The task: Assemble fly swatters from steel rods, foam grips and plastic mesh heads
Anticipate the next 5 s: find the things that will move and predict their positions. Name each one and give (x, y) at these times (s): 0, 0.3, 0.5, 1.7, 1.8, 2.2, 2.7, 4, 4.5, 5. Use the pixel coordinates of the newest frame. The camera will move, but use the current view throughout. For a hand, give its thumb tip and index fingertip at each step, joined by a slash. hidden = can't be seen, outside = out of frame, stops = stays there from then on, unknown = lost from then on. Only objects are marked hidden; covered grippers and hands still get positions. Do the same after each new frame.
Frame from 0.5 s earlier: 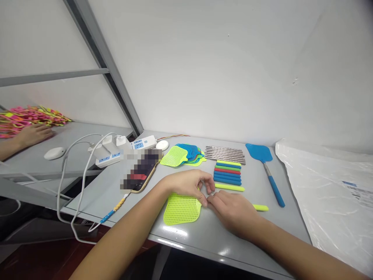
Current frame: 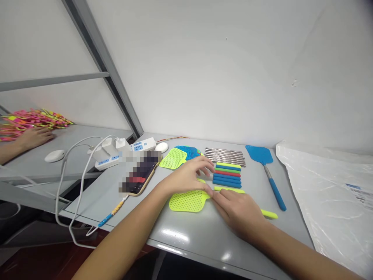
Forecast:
neon green mesh swatter head: (188, 201) (194, 191) (199, 187) (216, 166) (215, 165) (208, 152) (205, 134) (201, 139) stops
telescopic steel rod with green grip: (244, 205) (247, 203) (251, 199) (261, 185) (260, 185) (247, 187) (246, 195) (226, 188) stops
left hand: (214, 191)/(215, 175) (197, 152)/(194, 160) (203, 162)/(200, 166) (210, 163)/(209, 150) (211, 165)/(212, 154) (211, 159)/(217, 161) (215, 144)/(218, 141) (210, 147)/(213, 148) (210, 150)/(213, 152) (212, 152)/(215, 157)
right hand: (218, 200)/(212, 196) (222, 196)/(215, 190) (224, 195)/(218, 188) (235, 185)/(230, 177) (233, 184)/(228, 177) (237, 183)/(229, 170) (244, 190)/(239, 185) (223, 186)/(220, 195) stops

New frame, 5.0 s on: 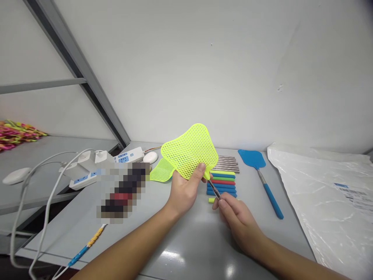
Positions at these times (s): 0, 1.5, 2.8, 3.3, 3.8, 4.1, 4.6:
left hand: (203, 165)/(208, 170) (203, 166)/(208, 174) (206, 167)/(212, 171) (207, 166)/(211, 171) (204, 166)/(209, 169) (205, 166)/(211, 170) (212, 171)/(214, 175)

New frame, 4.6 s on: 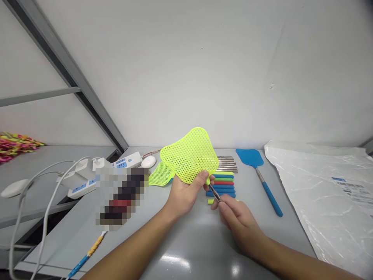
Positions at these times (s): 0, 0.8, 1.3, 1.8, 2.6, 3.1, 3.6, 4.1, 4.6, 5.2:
neon green mesh swatter head: (190, 155) (181, 149) (182, 152) (183, 153) (182, 150) (165, 147) (163, 139) (144, 140) (182, 145) (162, 140)
telescopic steel rod with green grip: (223, 205) (215, 198) (215, 198) (215, 199) (213, 194) (208, 191) (211, 194) (203, 189) (228, 219) (221, 208)
left hand: (208, 173)/(211, 178) (193, 160)/(199, 166) (192, 161)/(200, 168) (194, 164)/(203, 173) (198, 169)/(210, 177) (184, 161)/(194, 168) (192, 167)/(204, 173) (168, 154)/(178, 162) (199, 169)/(210, 181) (177, 154)/(186, 162)
right hand: (219, 202)/(214, 213) (214, 206)/(210, 210) (217, 206)/(214, 217) (217, 206)/(216, 218) (215, 204)/(214, 215) (214, 202)/(220, 216) (217, 206)/(223, 220) (217, 203)/(224, 218) (220, 200)/(213, 216) (217, 201)/(225, 225)

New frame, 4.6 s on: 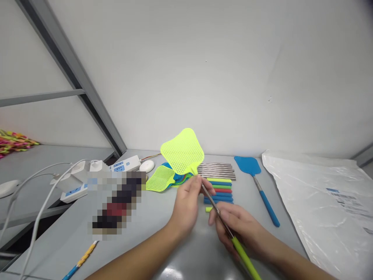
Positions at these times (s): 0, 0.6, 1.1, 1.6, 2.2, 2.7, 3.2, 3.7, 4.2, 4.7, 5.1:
neon green mesh swatter head: (183, 152) (164, 146) (168, 142) (142, 137) (126, 126) (126, 115) (137, 118) (124, 125) (122, 100) (102, 95) (81, 80)
telescopic steel rod with green grip: (227, 229) (220, 217) (225, 215) (210, 200) (202, 194) (209, 195) (215, 203) (211, 204) (210, 192) (202, 185) (195, 178)
left hand: (199, 176)/(210, 189) (178, 160)/(187, 169) (212, 186)/(223, 199) (187, 168)/(198, 179) (177, 163)/(185, 176) (203, 183)/(218, 196) (203, 182)/(215, 198) (177, 167)/(191, 179) (190, 172)/(203, 183) (202, 181)/(213, 189) (179, 163)/(191, 169)
right hand: (219, 209)/(212, 225) (216, 210)/(224, 235) (220, 204)/(227, 228) (219, 204)/(226, 224) (219, 203)/(228, 224) (220, 202)/(232, 229) (219, 201)/(225, 223) (218, 207)/(228, 227) (224, 203)/(234, 222) (224, 202)/(236, 220) (227, 204)/(239, 220)

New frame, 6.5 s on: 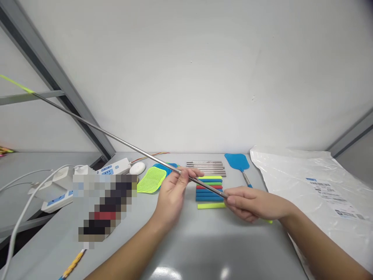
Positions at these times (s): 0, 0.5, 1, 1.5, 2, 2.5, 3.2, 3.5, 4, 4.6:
neon green mesh swatter head: (13, 82) (7, 103) (114, 144) (101, 150) (107, 143) (107, 111) (117, 110) (103, 109) (95, 130) (85, 125)
telescopic steel rod with green grip: (169, 166) (181, 160) (240, 188) (228, 180) (224, 182) (215, 168) (209, 163) (204, 163) (212, 180) (204, 176)
left hand: (186, 170)/(194, 177) (189, 168)/(198, 167) (171, 158)/(181, 158) (161, 156)/(166, 160) (161, 157)/(167, 160) (130, 150)/(155, 151) (169, 158)/(173, 155) (175, 165)/(179, 161) (151, 156)/(164, 155) (142, 149)/(150, 155)
right hand: (228, 200)/(239, 210) (264, 191)/(271, 201) unknown

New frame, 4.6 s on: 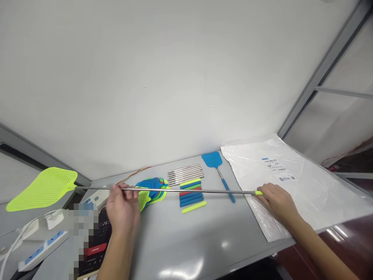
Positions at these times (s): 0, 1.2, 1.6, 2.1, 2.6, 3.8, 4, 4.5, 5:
neon green mesh swatter head: (44, 189) (86, 175) (107, 184) (114, 181) (135, 175) (216, 157) (213, 158) (209, 160) (209, 159)
telescopic steel rod with green grip: (181, 191) (184, 182) (185, 186) (191, 183) (197, 186) (233, 181) (230, 181) (222, 178) (223, 180)
left hand: (116, 186)/(126, 188) (182, 181)/(191, 180) (131, 181)/(146, 175) (118, 182)/(128, 184) (146, 179)/(145, 185) (190, 190)/(192, 190) (199, 199)/(202, 201) (201, 202)/(203, 206) (195, 196)/(198, 198)
right hand: (256, 194)/(259, 196) (217, 186)/(224, 189) (218, 187)/(221, 187) (228, 186)/(231, 184) (219, 192)/(224, 193) (236, 188)/(236, 183) (232, 186)/(232, 182) (224, 182)/(226, 179) (224, 187)/(228, 179)

